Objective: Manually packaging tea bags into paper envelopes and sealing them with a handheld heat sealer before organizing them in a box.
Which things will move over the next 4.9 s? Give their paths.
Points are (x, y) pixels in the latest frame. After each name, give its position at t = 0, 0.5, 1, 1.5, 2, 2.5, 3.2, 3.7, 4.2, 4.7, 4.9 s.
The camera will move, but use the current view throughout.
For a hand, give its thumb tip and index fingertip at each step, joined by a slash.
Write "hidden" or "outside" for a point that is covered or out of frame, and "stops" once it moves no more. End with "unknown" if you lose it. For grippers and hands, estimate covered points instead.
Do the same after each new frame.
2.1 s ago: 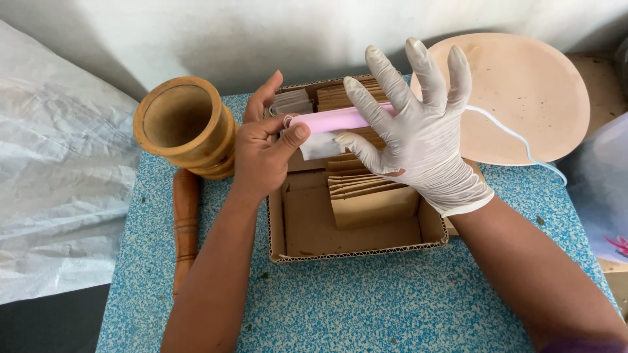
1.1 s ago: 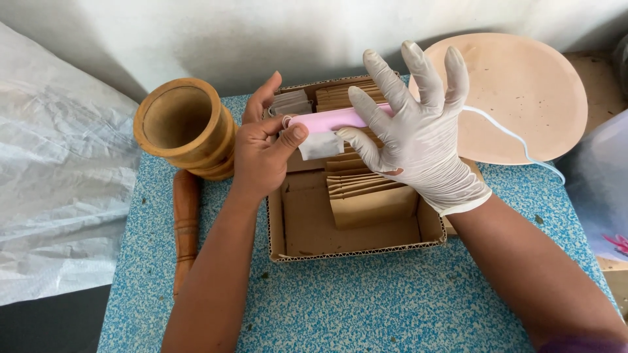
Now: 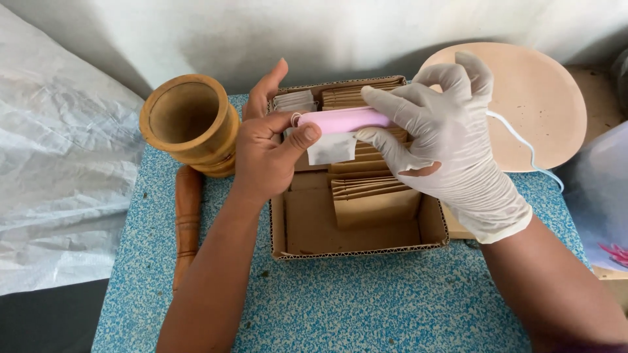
pink handheld heat sealer: (383, 118) (398, 126) (404, 123) (424, 101) (521, 164) (569, 227) (562, 232) (560, 232) (559, 229) (579, 246) (579, 246)
white tea bag: (332, 146) (347, 156) (356, 153) stops
brown paper envelope: (455, 221) (455, 221) (455, 221) (455, 221) (455, 221) (455, 221) (455, 221) (455, 221) (455, 221) (609, 230) (593, 225)
left hand: (315, 125)/(315, 136) (328, 129)/(332, 141) (337, 129)/(337, 110) (344, 132)/(338, 84) (457, 164)/(478, 116) (540, 212)/(542, 187) (546, 238)/(538, 212) (541, 236)/(537, 215) (500, 214)/(511, 180) (481, 234)/(481, 177) (470, 226)/(472, 173)
right hand: (371, 115)/(364, 96) (370, 126)/(396, 132) (378, 125)/(391, 128) (403, 127)/(419, 69) (499, 179)/(541, 157) (544, 237)/(610, 232) (530, 246)/(582, 244) (524, 244)/(576, 240) (533, 244)/(574, 226) (472, 243)/(485, 215) (487, 239)/(478, 213)

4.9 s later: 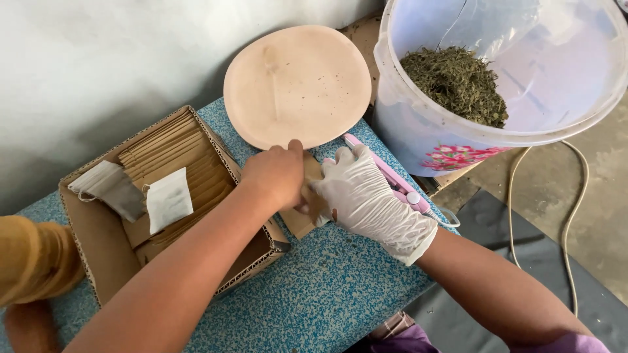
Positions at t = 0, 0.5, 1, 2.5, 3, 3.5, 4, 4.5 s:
brown paper envelope: (306, 194) (302, 192) (303, 183) (293, 176) (210, 173) (78, 238) (70, 236) (56, 201)
left hand: (307, 209)/(289, 161) (274, 151)/(274, 156) (280, 155)/(280, 155) (265, 232)/(268, 175) (214, 256)/(185, 149) (44, 327)/(6, 177) (79, 285)/(25, 170) (128, 231)/(15, 173)
right hand: (327, 211)/(315, 190) (323, 224)/(325, 196) (326, 205)/(326, 191) (334, 177)/(324, 175) (240, 166)/(234, 169) (130, 175)/(85, 208) (120, 175)/(55, 208) (43, 207)/(44, 185)

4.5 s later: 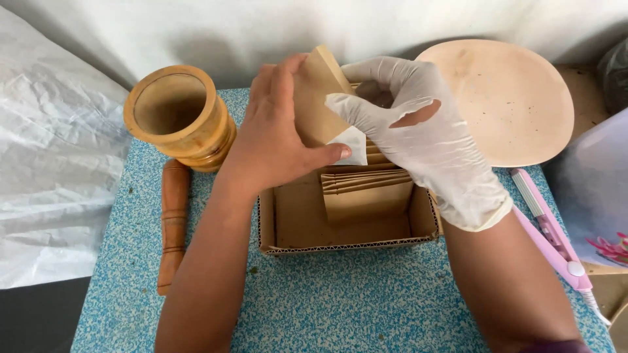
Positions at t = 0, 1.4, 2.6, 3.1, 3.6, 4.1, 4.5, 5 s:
brown paper envelope: (316, 98) (324, 103) (326, 105) (326, 108) stops
left hand: (348, 152)/(305, 60) (347, 141)/(342, 72) (344, 144)/(341, 80) (341, 147)/(337, 80) (339, 147)/(337, 80) (337, 147)/(333, 93) (333, 147)/(325, 100) (330, 144)/(330, 98)
right hand: (337, 98)/(333, 80) (352, 99)/(351, 47) (350, 100)/(348, 52) (350, 100)/(349, 55) (343, 98)/(343, 68) (343, 105)/(342, 67) (346, 107)/(341, 65) (352, 103)/(347, 61)

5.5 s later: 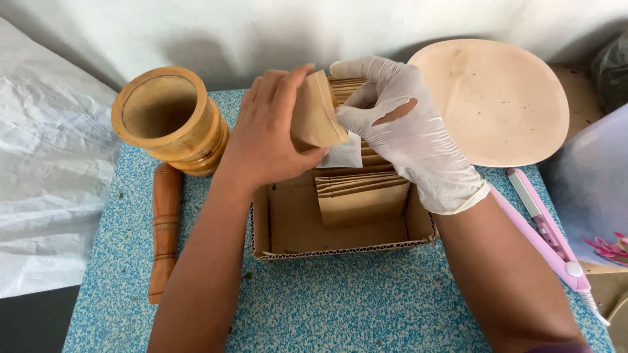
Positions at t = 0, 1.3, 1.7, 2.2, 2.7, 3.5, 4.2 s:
left hand: (324, 148)/(309, 68) (328, 157)/(313, 79) (327, 154)/(309, 84) (334, 155)/(305, 82) stops
right hand: (351, 114)/(332, 72) (327, 113)/(326, 54) (330, 105)/(330, 52) (331, 109)/(334, 38) (333, 107)/(331, 41) (333, 108)/(341, 19) (332, 106)/(340, 20)

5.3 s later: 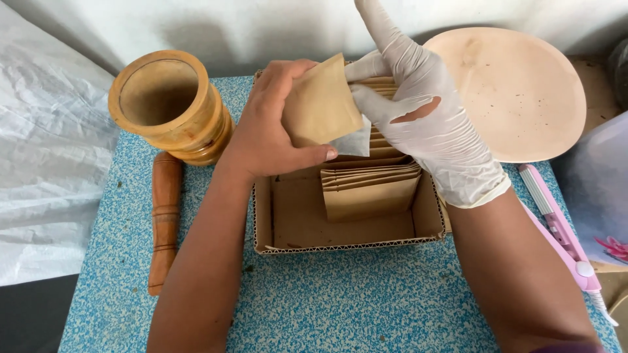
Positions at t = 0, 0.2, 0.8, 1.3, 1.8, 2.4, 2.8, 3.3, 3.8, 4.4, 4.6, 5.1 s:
white tea bag: (353, 140) (353, 140) (353, 140) (353, 140) (350, 130) (357, 101) (357, 111) (357, 113) (357, 96) (362, 82) (364, 73) (351, 84)
left hand: (336, 150)/(316, 70) (338, 150)/(322, 67) (340, 153)/(324, 72) (342, 160)/(323, 76) (339, 160)/(325, 78) (340, 160)/(325, 80) (341, 161)/(317, 82) (343, 160)/(317, 83) (344, 158)/(317, 83) (343, 159)/(318, 87) (343, 158)/(319, 86) (346, 157)/(320, 82)
right hand: (361, 88)/outside (363, 98)/outside (360, 113)/(345, 4) (374, 95)/(358, 21) (355, 138)/(326, 91) (372, 94)/(350, 69) (373, 101)/(350, 78) (369, 98)/(345, 71) (369, 81)/(354, 68) (380, 70)/(371, 53) (391, 65)/(385, 60) (365, 82)/(357, 63)

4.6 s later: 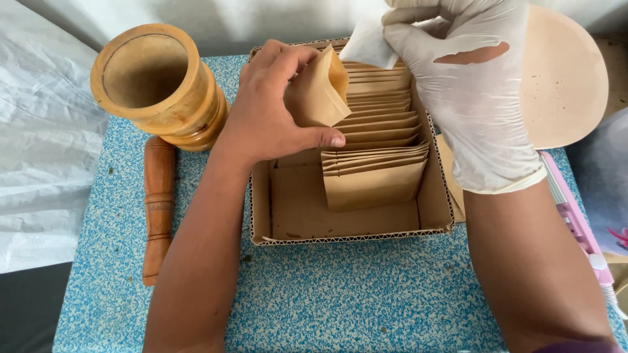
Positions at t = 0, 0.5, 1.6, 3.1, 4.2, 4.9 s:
white tea bag: (371, 44) (356, 58) (361, 67) (337, 59) hidden hidden
brown paper envelope: (318, 89) (321, 91) (322, 92) (323, 91) (322, 87) (330, 77)
left hand: (346, 144)/(319, 64) (348, 143)/(321, 59) (346, 143)/(319, 62) (347, 144)/(317, 63) (347, 139)/(315, 58) (344, 130)/(313, 48)
right hand: (400, 38)/(394, 33) (371, 58)/(362, 35) (371, 43)/(366, 36) (354, 81)/(338, 33) (353, 74)/(342, 34) (350, 72)/(350, 23)

